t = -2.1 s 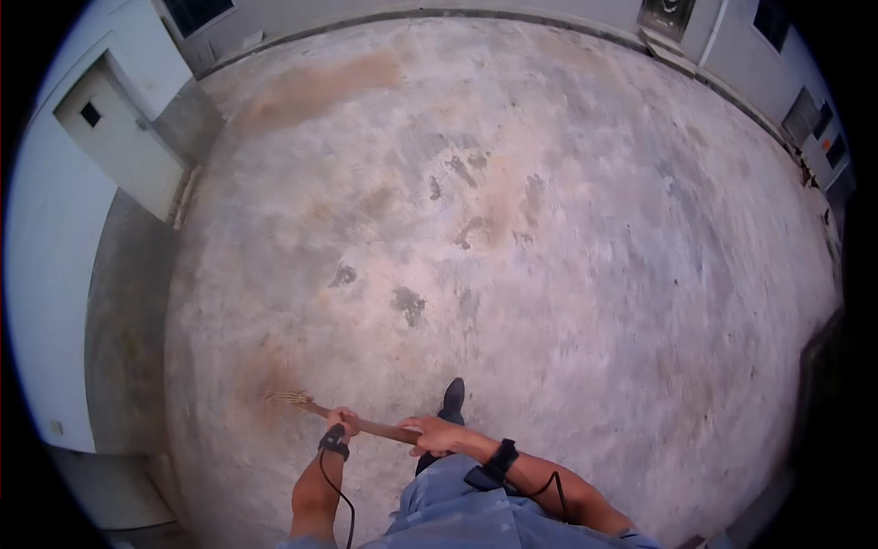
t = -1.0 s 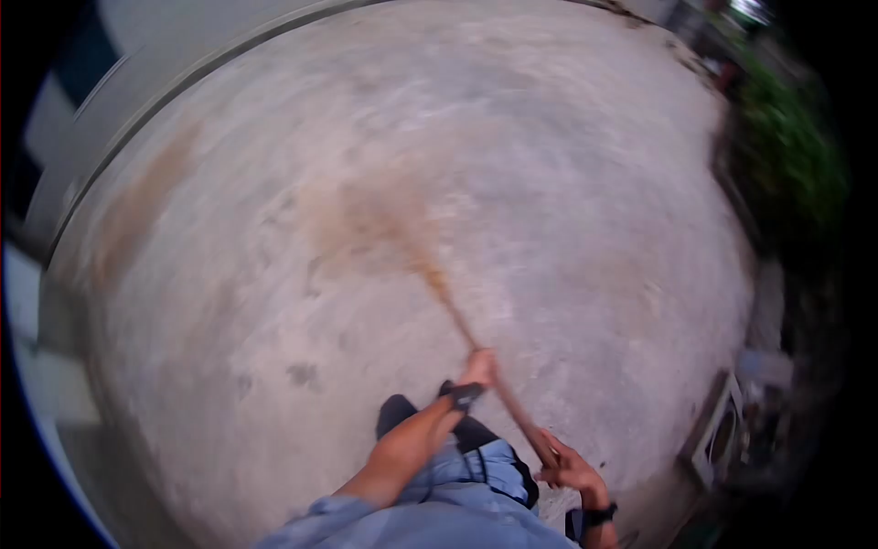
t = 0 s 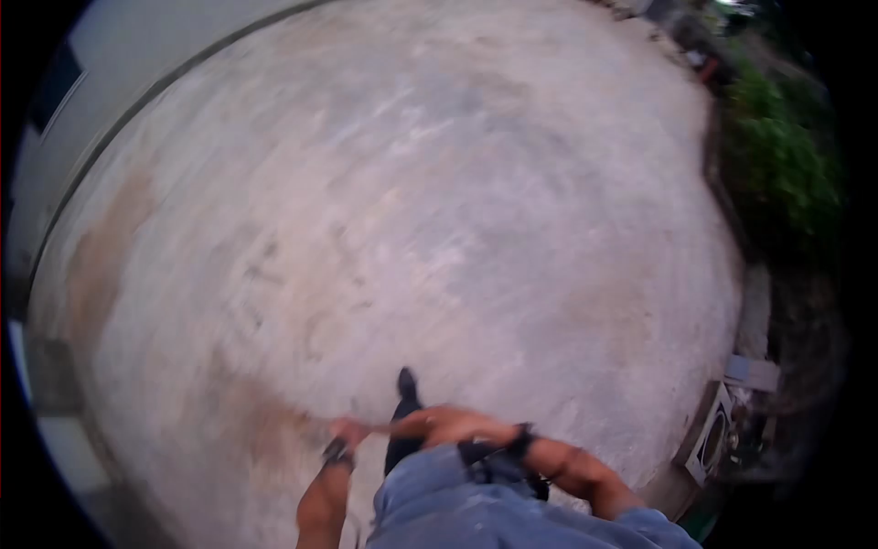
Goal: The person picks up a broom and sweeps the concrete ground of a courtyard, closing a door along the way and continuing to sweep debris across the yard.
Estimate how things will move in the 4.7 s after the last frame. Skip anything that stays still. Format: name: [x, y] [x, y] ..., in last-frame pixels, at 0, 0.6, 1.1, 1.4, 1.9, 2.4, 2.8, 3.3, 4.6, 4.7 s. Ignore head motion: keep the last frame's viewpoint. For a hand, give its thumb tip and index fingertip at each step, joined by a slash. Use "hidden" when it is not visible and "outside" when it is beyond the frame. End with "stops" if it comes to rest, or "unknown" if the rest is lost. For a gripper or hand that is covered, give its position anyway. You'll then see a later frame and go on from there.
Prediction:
bamboo twig broom with wooden handle: [327, 424] [480, 256] [407, 343] [411, 399] [587, 298] [594, 315] [565, 337] [635, 276] [505, 235] [534, 198]
left hand: [348, 410]/[351, 416] [497, 313]/[494, 315] [447, 378]/[443, 382] [419, 401]/[417, 407] [592, 352]/[590, 355] [587, 340]/[583, 344] [544, 362]/[539, 364] [616, 306]/[612, 304] [455, 249]/[456, 245] [498, 209]/[497, 208]
right hand: [428, 451]/[405, 434] [482, 427]/[500, 395] [551, 452]/[537, 422] [537, 429]/[518, 414] [632, 426]/[635, 403] [654, 485]/[654, 460] [682, 438]/[677, 422] [644, 408]/[649, 400] [370, 117]/[364, 116] [404, 158]/[398, 161]

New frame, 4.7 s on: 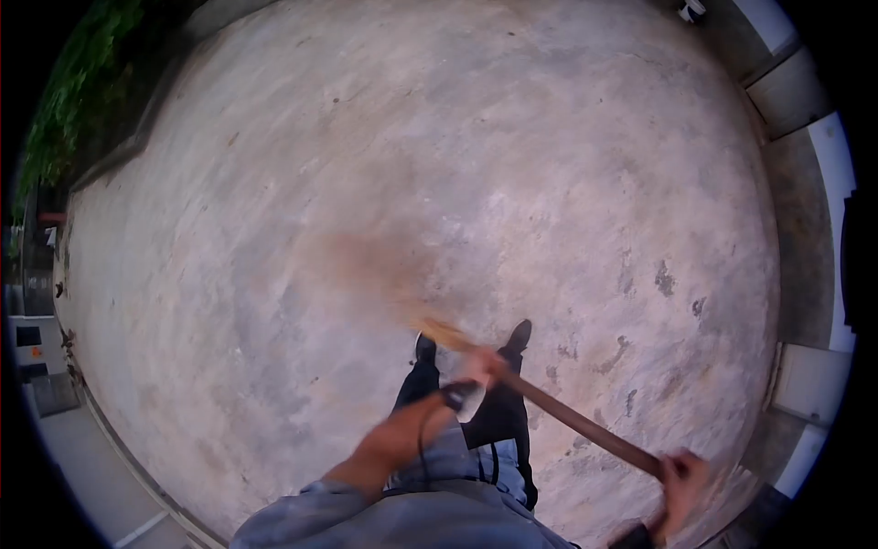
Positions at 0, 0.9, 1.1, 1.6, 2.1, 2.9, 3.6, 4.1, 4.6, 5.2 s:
bamboo twig broom with wooden handle: [458, 342] [493, 319] [571, 295] [396, 388] [467, 394] [326, 195] [448, 152] [508, 11] [249, 92] [338, 19]
left hand: [495, 360]/[491, 362] [531, 326]/[523, 332] [592, 316]/[586, 323] [428, 350]/[432, 355] [482, 369]/[486, 371] [367, 226]/[367, 231] [484, 183]/[482, 184] [538, 65]/[536, 67] [280, 133]/[277, 136] [374, 26]/[370, 30]
right hand: [663, 469]/[672, 467] [655, 515]/[646, 521] outside [570, 487]/[574, 487] [685, 439]/[683, 441] [526, 263]/[531, 274] [690, 305]/[687, 319] [549, 16]/[570, 31] [365, 30]/[377, 32] outside

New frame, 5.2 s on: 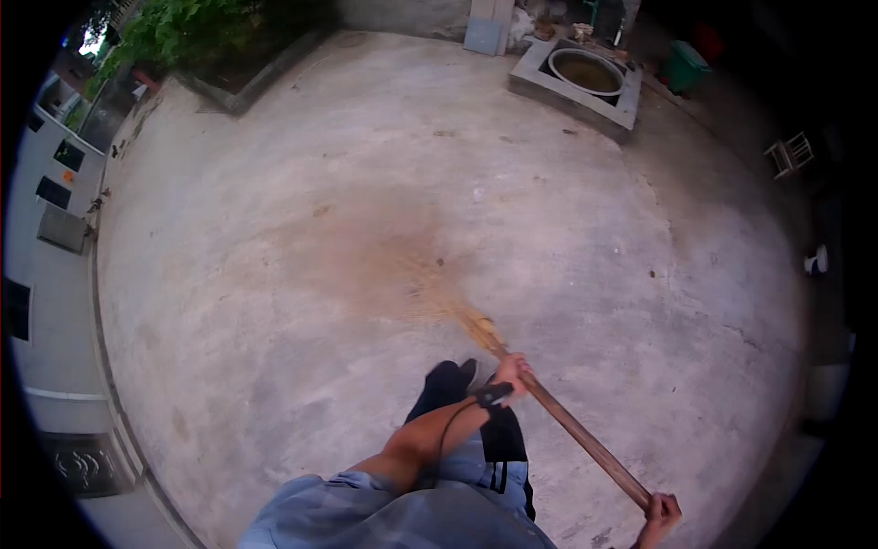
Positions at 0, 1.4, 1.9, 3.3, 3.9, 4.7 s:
bamboo twig broom with wooden handle: [494, 346] [293, 294] [306, 285] [462, 261] [499, 292] [525, 351]
left hand: [524, 354]/[517, 359] [250, 288]/[268, 277] [281, 268]/[290, 266] [479, 277]/[464, 257] [520, 304]/[513, 285] [534, 360]/[544, 367]
right hand: [656, 499]/[656, 499] [551, 382]/[556, 393] [560, 460]/[554, 468] [525, 435]/[526, 433] [550, 455]/[584, 443] [549, 544]/[560, 541]

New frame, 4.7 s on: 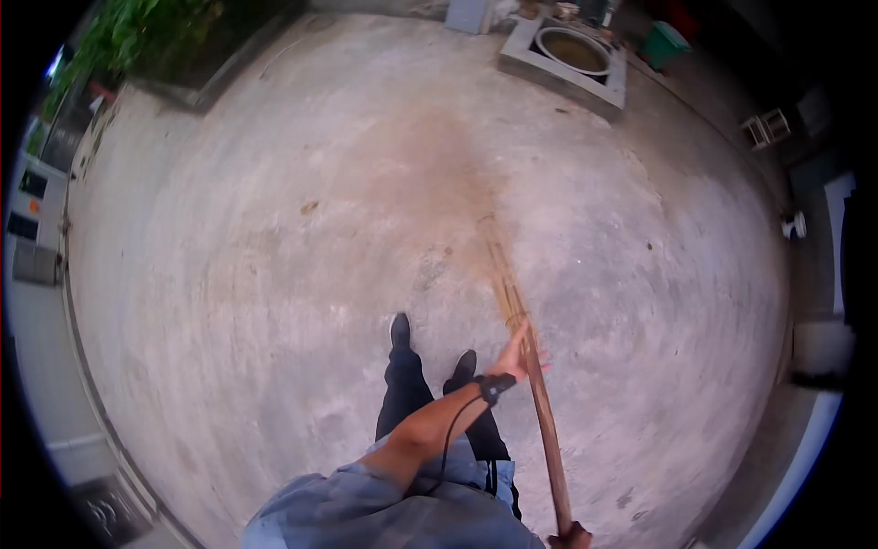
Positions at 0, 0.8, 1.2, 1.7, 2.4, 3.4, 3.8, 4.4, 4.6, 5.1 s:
bamboo twig broom with wooden handle: [516, 313] [237, 284] [281, 235] [434, 108] [332, 73] [279, 74] [299, 64] [235, 56] [259, 29] [187, 94]
left hand: [527, 323]/[537, 332] [265, 294]/[262, 299] [311, 245]/[308, 251] [488, 141]/[480, 146] [363, 81]/[361, 87] [310, 77]/[308, 81] [352, 84]/[351, 86] [259, 61]/[256, 63] [292, 35]/[289, 37] [206, 115]/[206, 116]
right hand: [552, 537]/[565, 532] [338, 320]/[336, 314] [395, 339]/[403, 324] [412, 214]/[448, 170] [454, 67]/[469, 50] [323, 2]/[326, 4] outside outside outside [219, 37]/[222, 36]

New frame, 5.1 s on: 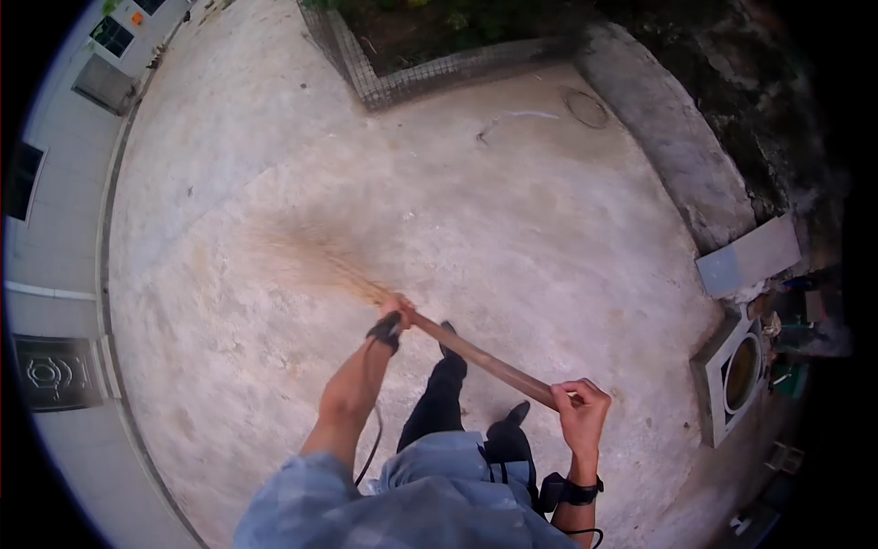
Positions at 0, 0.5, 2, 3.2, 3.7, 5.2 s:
bamboo twig broom with wooden handle: [388, 301] [463, 238] [349, 115] [249, 193] [247, 67] [247, 172]
left hand: [399, 293]/[400, 300] [504, 251]/[501, 255] [408, 146]/[411, 144] [301, 228]/[303, 226] [282, 61]/[283, 62] [272, 137]/[274, 136]
right hand: [559, 390]/[563, 391] [688, 426]/[687, 425] [448, 16]/[454, 23] [223, 83]/[222, 82] outside [275, 69]/[279, 70]

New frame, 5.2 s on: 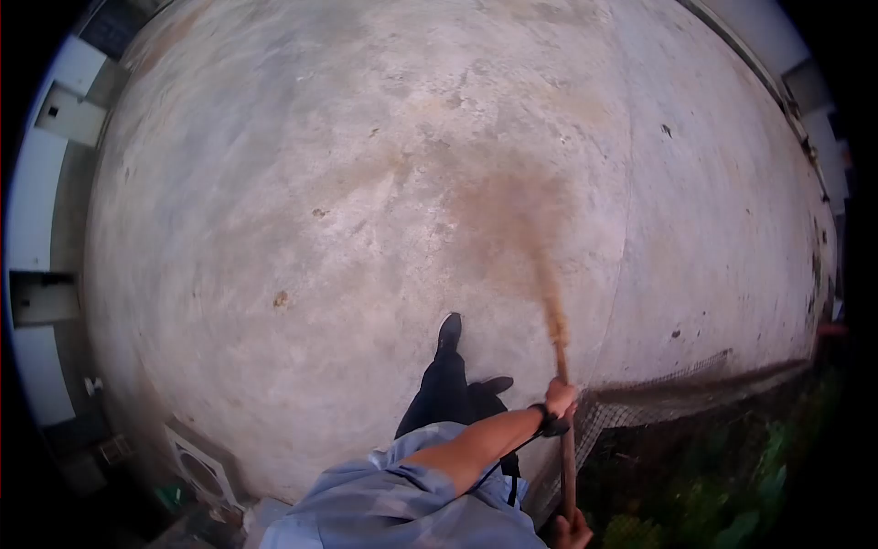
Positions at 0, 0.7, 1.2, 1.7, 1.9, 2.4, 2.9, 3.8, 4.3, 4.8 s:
bamboo twig broom with wooden handle: [560, 340] [432, 284] [289, 279] [502, 235] [487, 231] [217, 286] [213, 244] [288, 114] [194, 138] [336, 73]
left hand: [574, 387]/[572, 392] [487, 331]/[481, 336] [333, 289]/[330, 296] [527, 302]/[526, 307] [524, 307]/[521, 306] [266, 285]/[264, 291] [264, 258]/[262, 264] [325, 155]/[322, 158] [230, 152]/[226, 155] [353, 117]/[351, 121]
right hand: [563, 517]/[570, 508] [540, 466]/[547, 454] [374, 345]/[379, 338] [427, 422]/[438, 417] [469, 474]/[478, 467] [291, 334]/[293, 323] [228, 279]/[234, 277] [275, 253]/[291, 237] [215, 132]/[222, 131] [248, 122]/[260, 129]

